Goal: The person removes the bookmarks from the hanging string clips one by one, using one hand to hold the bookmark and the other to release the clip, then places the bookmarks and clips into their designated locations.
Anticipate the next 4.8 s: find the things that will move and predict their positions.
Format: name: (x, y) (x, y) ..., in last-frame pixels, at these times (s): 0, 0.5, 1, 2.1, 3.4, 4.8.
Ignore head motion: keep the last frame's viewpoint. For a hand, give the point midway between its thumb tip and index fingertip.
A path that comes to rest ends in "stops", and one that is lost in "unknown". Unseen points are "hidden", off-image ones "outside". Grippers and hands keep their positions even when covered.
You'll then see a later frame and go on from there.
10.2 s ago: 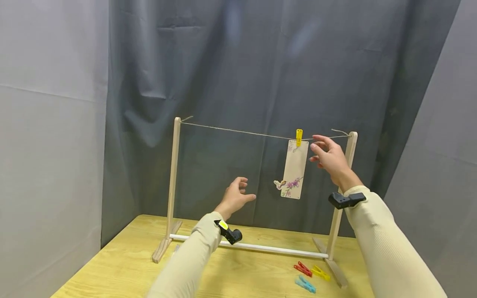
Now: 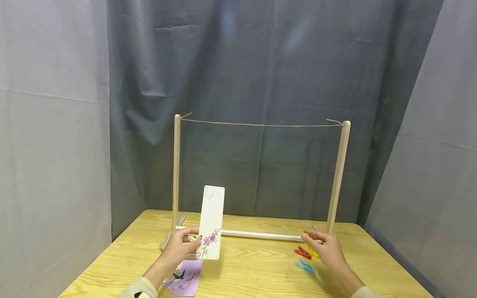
white floral bookmark with butterfly: (211, 223) (203, 241) (193, 251) (194, 265) (192, 271) (192, 271)
yellow clothespin: (311, 247) (317, 259) (320, 263) (318, 254) stops
left hand: (209, 234) (200, 251) (191, 261) (192, 263) (192, 271) (191, 274)
right hand: (308, 231) (314, 243) (318, 251) stops

